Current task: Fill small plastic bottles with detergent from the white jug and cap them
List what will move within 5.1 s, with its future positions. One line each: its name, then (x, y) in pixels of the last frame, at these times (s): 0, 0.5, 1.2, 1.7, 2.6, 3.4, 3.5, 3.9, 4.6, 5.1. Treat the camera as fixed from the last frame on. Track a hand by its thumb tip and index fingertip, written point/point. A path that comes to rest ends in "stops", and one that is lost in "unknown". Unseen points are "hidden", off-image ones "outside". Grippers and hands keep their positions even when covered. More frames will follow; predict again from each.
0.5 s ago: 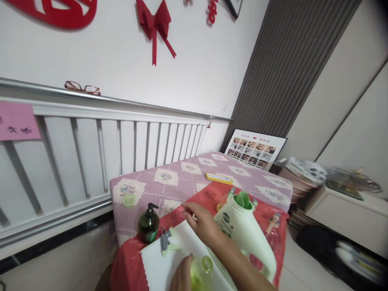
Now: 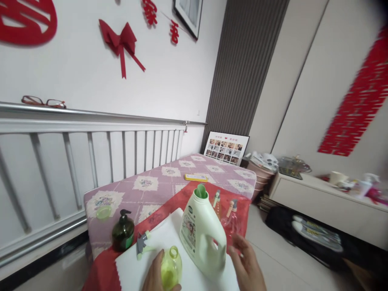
white detergent jug: (202, 231) (204, 231) (218, 256) (218, 264) (216, 256) (215, 252) (215, 252) (214, 252) stops
small yellow-green plastic bottle: (171, 268) (164, 261) (162, 260) (162, 260) (163, 258) stops
left hand: (170, 286)/(161, 252) (165, 273)/(152, 248) (164, 271)/(150, 248) (164, 273)/(153, 247) stops
right hand: (231, 244)/(233, 237) (212, 238)/(212, 232) (223, 242)/(220, 235) (217, 236)/(221, 242) (208, 231)/(219, 234) (205, 227)/(215, 228) (205, 227)/(215, 228) (205, 227)/(216, 227) (204, 226)/(214, 225) (202, 226)/(211, 225)

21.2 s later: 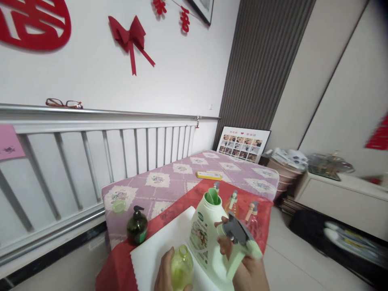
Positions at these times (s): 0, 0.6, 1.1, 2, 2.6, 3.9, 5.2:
grey and green spray head: (239, 236) (211, 244) (199, 255) (210, 250) (198, 253) (190, 256) (186, 255)
right hand: (217, 238)/(217, 224) (202, 248)/(198, 234) (191, 259)/(185, 245) (199, 252)/(193, 237) (190, 258)/(185, 241) (190, 267)/(184, 250) (185, 264)/(185, 255)

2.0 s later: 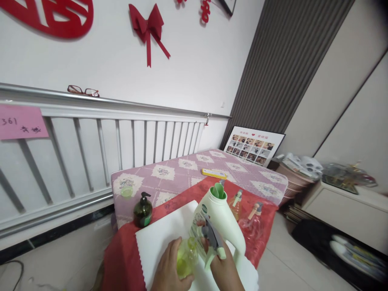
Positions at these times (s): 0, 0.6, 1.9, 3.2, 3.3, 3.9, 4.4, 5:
small yellow-green plastic bottle: (187, 258) (186, 258) (183, 260) (182, 262) (182, 263) (181, 263) (182, 261) (183, 262)
grey and green spray head: (212, 239) (200, 241) (191, 243) (188, 242) (186, 241) (186, 237) stops
right hand: (201, 240)/(196, 226) (192, 244)/(187, 229) (191, 252)/(186, 237) (186, 249)/(186, 242) (184, 247)/(187, 242) (183, 248)/(185, 235) (188, 249)/(185, 248) (188, 249)/(182, 240)

